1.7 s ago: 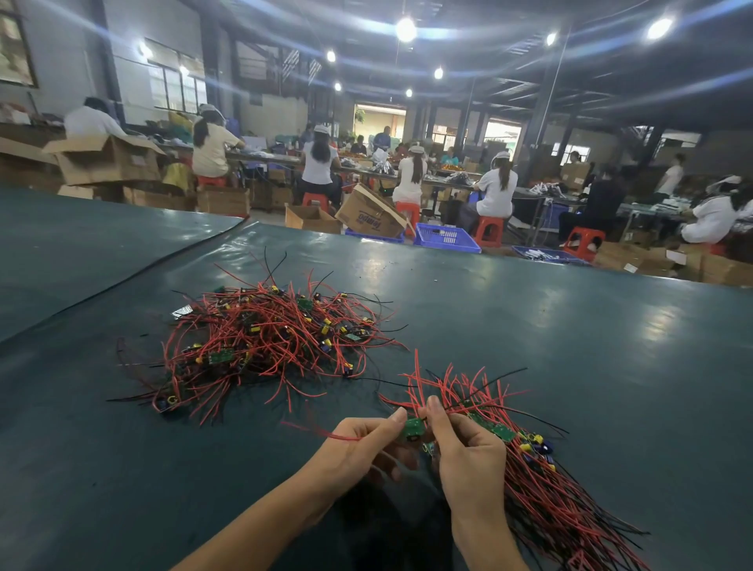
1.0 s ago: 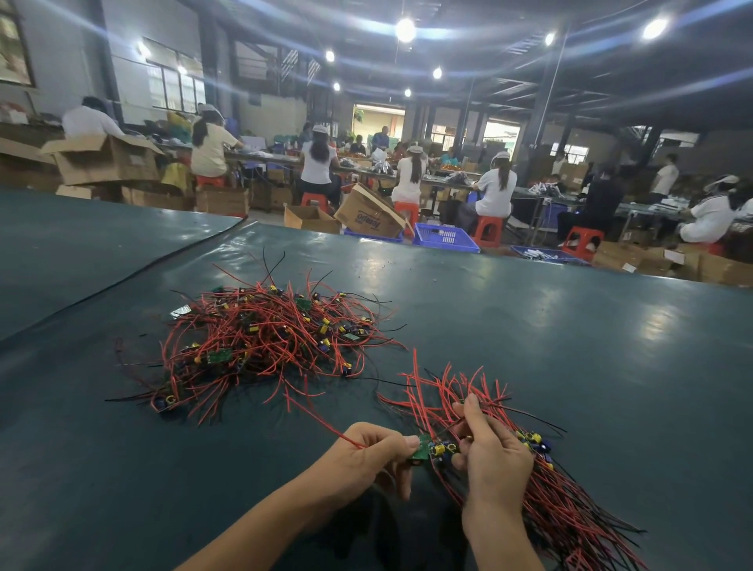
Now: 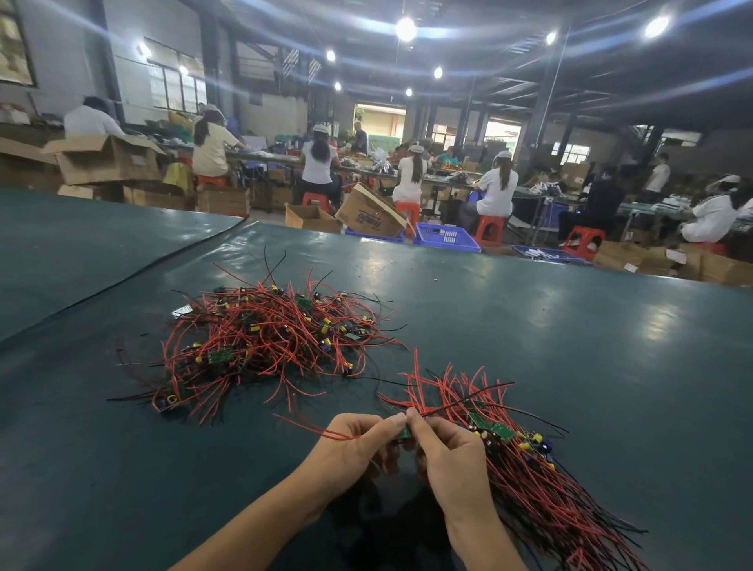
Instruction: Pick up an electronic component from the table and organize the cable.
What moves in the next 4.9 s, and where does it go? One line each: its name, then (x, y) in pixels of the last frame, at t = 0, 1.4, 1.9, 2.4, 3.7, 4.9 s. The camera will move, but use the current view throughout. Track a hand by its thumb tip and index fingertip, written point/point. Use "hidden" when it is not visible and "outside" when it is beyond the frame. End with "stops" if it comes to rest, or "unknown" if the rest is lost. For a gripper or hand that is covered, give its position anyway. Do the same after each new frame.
green circuit board with red and black wires: (404, 432) (403, 449) (411, 422) (372, 418) (401, 412) (388, 425)
left hand: (408, 413)/(407, 454) (418, 437)/(399, 473) (407, 413)/(403, 438) (384, 394)/(394, 421) (419, 433)/(424, 435) (413, 429)/(406, 457)
right hand: (406, 410)/(394, 431) (483, 394)/(465, 408) (422, 396)/(405, 403) (396, 413)/(388, 412) (425, 403)/(406, 407) (413, 405)/(389, 417)

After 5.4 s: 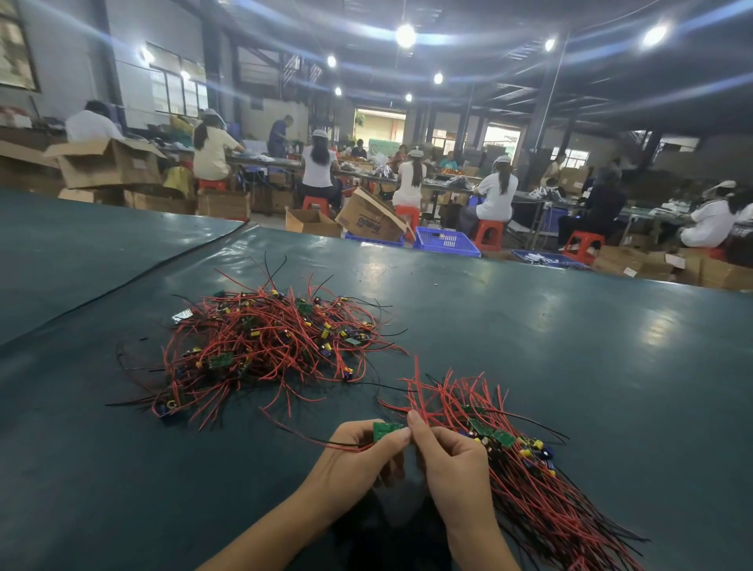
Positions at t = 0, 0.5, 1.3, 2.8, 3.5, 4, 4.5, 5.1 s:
green circuit board with red and black wires: (387, 432) (393, 439) (395, 442) (390, 440) (405, 440) (396, 441) (415, 423) (461, 413)
left hand: (407, 427)/(402, 463) (414, 437)/(413, 475) (419, 439)/(417, 479) (419, 439)/(412, 473) (405, 417)/(417, 462) (417, 438)/(421, 444) (367, 390)/(393, 429) (330, 401)/(335, 378)
right hand: (407, 412)/(399, 451) (418, 416)/(400, 436) (411, 413)/(399, 437) (415, 406)/(397, 428) (430, 405)/(419, 428) (413, 412)/(402, 424) (434, 403)/(419, 405) (468, 414)/(469, 409)

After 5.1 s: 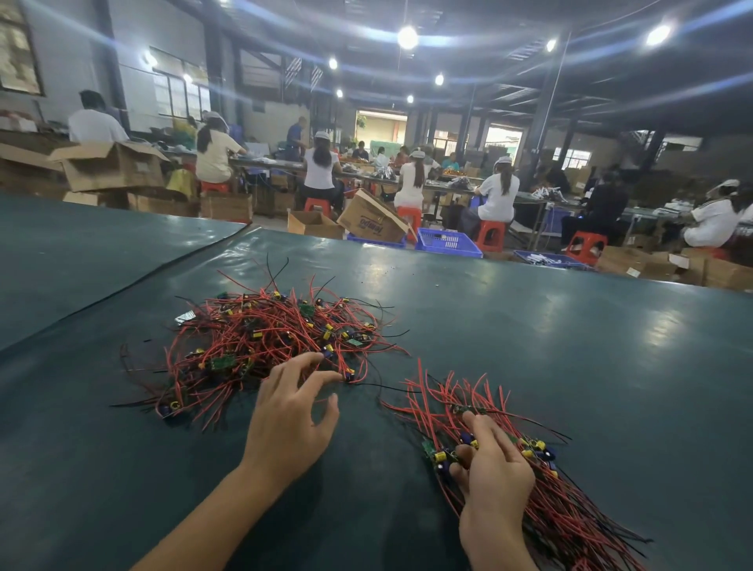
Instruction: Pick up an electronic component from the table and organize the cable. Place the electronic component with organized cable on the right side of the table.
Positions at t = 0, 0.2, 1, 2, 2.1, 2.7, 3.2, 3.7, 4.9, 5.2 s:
green circuit board with red and black wires: (462, 413) (453, 420) stops
green circuit board with red and black wires: hidden hidden (382, 423) (395, 398) (391, 400) (368, 375) (394, 388) (395, 406) (405, 412) (398, 423)
left hand: (332, 401)/(337, 379) (302, 398)/(296, 364) (386, 435)/(386, 445) (370, 392)/(378, 400) (371, 399)/(370, 398) (353, 394)/(357, 377) (375, 398)/(380, 389) (362, 389)/(389, 410) (401, 410)/(419, 470) (400, 408)/(415, 413)
right hand: (470, 415)/(470, 410) (455, 415)/(460, 401) (402, 413)/(385, 422) (424, 409)/(432, 485) (424, 412)/(428, 485) (426, 410)/(447, 393) (437, 406)/(428, 392) (394, 422)/(420, 387) (432, 407)/(414, 410) (427, 406)/(403, 419)

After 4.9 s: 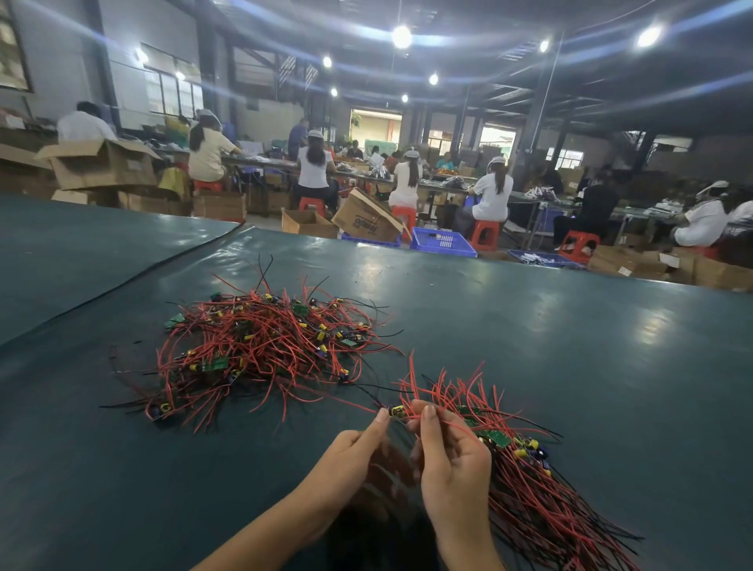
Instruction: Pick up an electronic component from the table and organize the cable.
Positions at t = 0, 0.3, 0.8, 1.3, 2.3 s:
left hand: (395, 410)/(413, 470) (393, 408)/(408, 412) (379, 404)/(398, 414) (398, 412)/(407, 440) (400, 414)/(398, 450)
right hand: (425, 407)/(407, 410) (421, 406)/(397, 419) (416, 407)/(407, 413) (402, 413)/(386, 412) (400, 410)/(385, 417)

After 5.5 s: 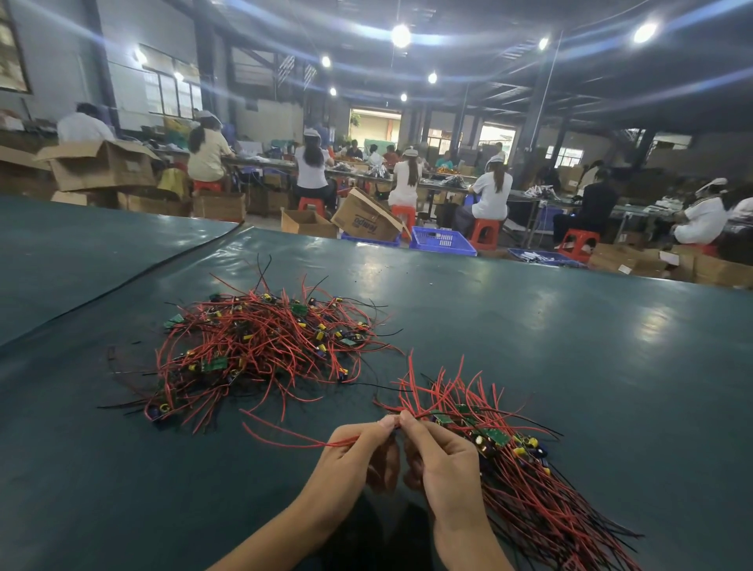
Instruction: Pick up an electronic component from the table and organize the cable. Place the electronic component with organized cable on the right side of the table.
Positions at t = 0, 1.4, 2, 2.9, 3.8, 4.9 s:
green circuit board with red and black wires: (395, 425) (382, 437) (381, 428) (386, 418) (448, 451) hidden
left hand: (389, 415)/(389, 476) (400, 425)/(399, 479) (392, 417)/(388, 465) (390, 406)/(401, 448) (277, 394)/(268, 372) (395, 442)/(396, 408)
right hand: (398, 414)/(385, 423) (419, 406)/(426, 400) (393, 430)/(391, 425) (394, 417)/(377, 414) (421, 426)/(430, 417) (389, 423)/(375, 444)

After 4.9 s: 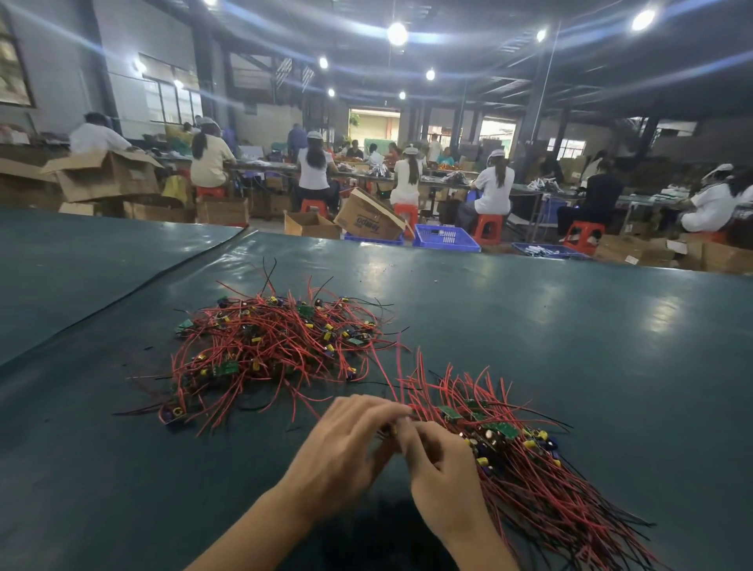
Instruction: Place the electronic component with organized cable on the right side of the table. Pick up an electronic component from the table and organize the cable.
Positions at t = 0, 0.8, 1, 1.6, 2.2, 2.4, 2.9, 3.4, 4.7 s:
left hand: (405, 437)/(405, 404) (391, 404)/(394, 454) (393, 411)/(397, 420) (404, 418)/(397, 440) (403, 418)/(415, 446) (400, 413)/(403, 446) (394, 407)/(397, 447) (407, 417)/(401, 463) (406, 407)/(416, 464)
right hand: (399, 419)/(386, 441) (399, 415)/(393, 427) (399, 413)/(394, 426) (411, 409)/(398, 415) (401, 416)/(390, 421) (414, 405)/(408, 411) (454, 396)/(444, 403) (431, 400)/(421, 405) (394, 417)/(377, 432)

